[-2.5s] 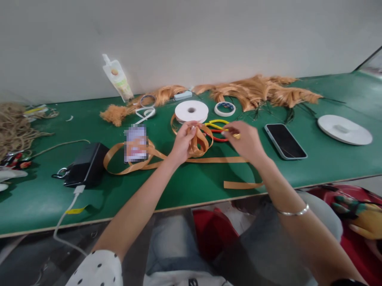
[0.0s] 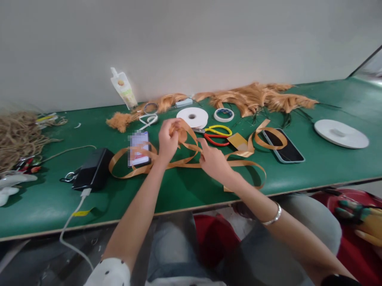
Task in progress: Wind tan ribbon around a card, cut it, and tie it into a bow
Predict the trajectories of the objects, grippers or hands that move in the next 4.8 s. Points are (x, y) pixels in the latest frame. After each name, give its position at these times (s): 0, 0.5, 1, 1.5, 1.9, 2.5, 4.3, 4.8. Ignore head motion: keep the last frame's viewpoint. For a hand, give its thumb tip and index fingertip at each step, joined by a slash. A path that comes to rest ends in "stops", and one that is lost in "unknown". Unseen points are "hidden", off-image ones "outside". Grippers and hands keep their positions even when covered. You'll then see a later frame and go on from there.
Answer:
tan satin ribbon: (189, 140) (173, 140) (170, 138) (172, 134) (174, 139) (176, 137) (165, 123) (175, 142)
left hand: (176, 134)/(181, 122) (139, 133)/(145, 125) (154, 130)/(156, 120) (167, 130)/(163, 118) (162, 132)/(162, 118) (167, 133)/(168, 122) (138, 103)/(123, 96) (190, 114)/(194, 105)

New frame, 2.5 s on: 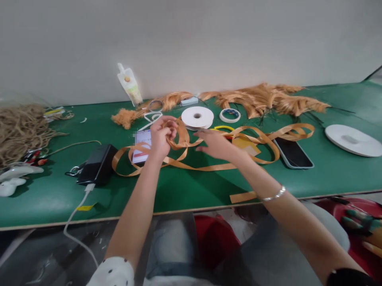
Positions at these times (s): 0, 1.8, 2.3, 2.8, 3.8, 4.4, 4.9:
tan satin ribbon: (181, 137) (171, 123) (181, 143) (177, 130) (193, 149) (195, 136) (174, 128)
left hand: (172, 132)/(174, 121) (143, 101)/(129, 92) (198, 115)/(202, 105) (169, 123)/(174, 110) (215, 128)/(205, 141) (197, 137)/(190, 141) (128, 105)/(126, 106)
right hand: (199, 146)/(195, 134) (189, 129)/(202, 133) (202, 118)/(213, 124) (223, 123)/(231, 129) (225, 124)/(238, 135) (222, 135)/(220, 134) (305, 109)/(300, 106)

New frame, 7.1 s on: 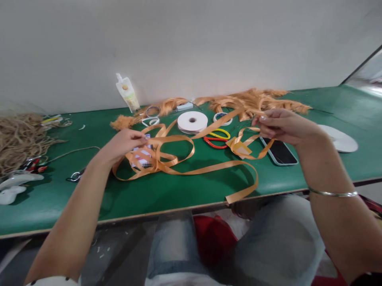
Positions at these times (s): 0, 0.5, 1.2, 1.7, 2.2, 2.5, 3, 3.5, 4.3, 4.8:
tan satin ribbon: (173, 141) (167, 141) (165, 145) (167, 144) (173, 152) (173, 144) (168, 152) (168, 153) (164, 148) (158, 151)
left hand: (147, 140)/(146, 143) (132, 141)/(131, 145) (132, 137)/(133, 142) (208, 152)/(204, 154) (169, 144)/(164, 151) (160, 142)/(161, 140) (214, 153)/(202, 161) (211, 158)/(206, 164) (198, 146)/(194, 151) (136, 135)/(133, 136)
right hand: (258, 119)/(254, 126) (292, 114)/(295, 101) (187, 155)/(193, 160) (204, 161)/(206, 163) (221, 159)/(220, 158) (225, 153)/(225, 153) (242, 147)/(237, 146) unknown

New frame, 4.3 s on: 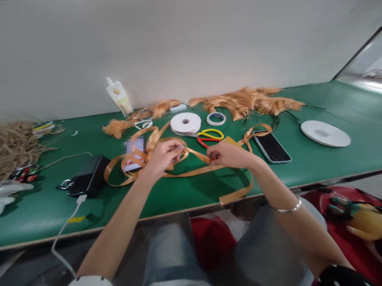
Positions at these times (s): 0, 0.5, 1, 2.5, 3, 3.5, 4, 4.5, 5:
tan satin ribbon: (152, 151) (146, 154) (141, 158) (153, 156) (153, 156) (159, 158) (157, 154) stops
left hand: (186, 147)/(183, 153) (123, 138)/(120, 140) (130, 150)/(130, 154) (153, 145)/(152, 150) (203, 153)/(199, 161) (153, 140)/(152, 147) (222, 156)/(219, 141) (204, 154)/(199, 160) (204, 159)/(204, 146)
right hand: (212, 164)/(213, 164) (260, 113)/(254, 113) (216, 121)/(208, 110) (221, 149)/(225, 154) (206, 155)/(211, 161) (232, 142)/(234, 148) (215, 155)/(209, 157) (217, 149)/(214, 150) (202, 154)/(200, 151)

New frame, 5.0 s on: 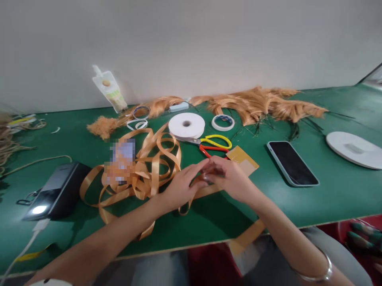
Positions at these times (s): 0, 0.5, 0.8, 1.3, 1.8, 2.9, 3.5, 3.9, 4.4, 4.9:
left hand: (207, 181)/(208, 161) (203, 173)/(204, 168) (202, 172)/(198, 178) (199, 175)/(194, 184) (196, 172)/(192, 181) (194, 169)/(190, 178) (189, 170)/(188, 179) stops
right hand: (205, 175)/(202, 171) (204, 174)/(204, 169) (201, 176)/(201, 171) (198, 175)/(200, 179) (199, 172)/(203, 176) (201, 168)/(205, 175) (201, 171)/(199, 171) (196, 175)/(194, 175) (196, 175)/(195, 176) (196, 174)/(196, 178)

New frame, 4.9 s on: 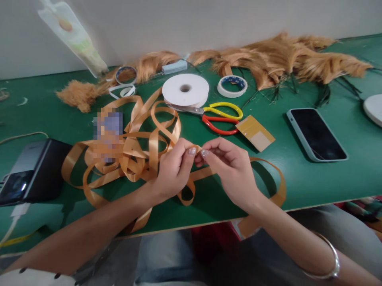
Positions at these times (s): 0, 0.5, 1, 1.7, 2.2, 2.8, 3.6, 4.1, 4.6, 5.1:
left hand: (193, 148)/(194, 158) (191, 146)/(191, 157) (186, 135)/(187, 147) (196, 138)/(194, 143) (203, 146)/(204, 126) (206, 148)/(215, 138) (201, 147)/(205, 129) (203, 155)/(218, 139) (204, 152)/(212, 129) (202, 149)/(205, 122)
right hand: (201, 150)/(201, 154) (200, 152)/(201, 157) (209, 145)/(211, 149) (203, 147)/(202, 142) (206, 142)/(208, 149) (226, 128)/(226, 132) (230, 129)/(231, 132) (227, 129)/(228, 132) (220, 133)/(223, 138) (221, 134)/(225, 138)

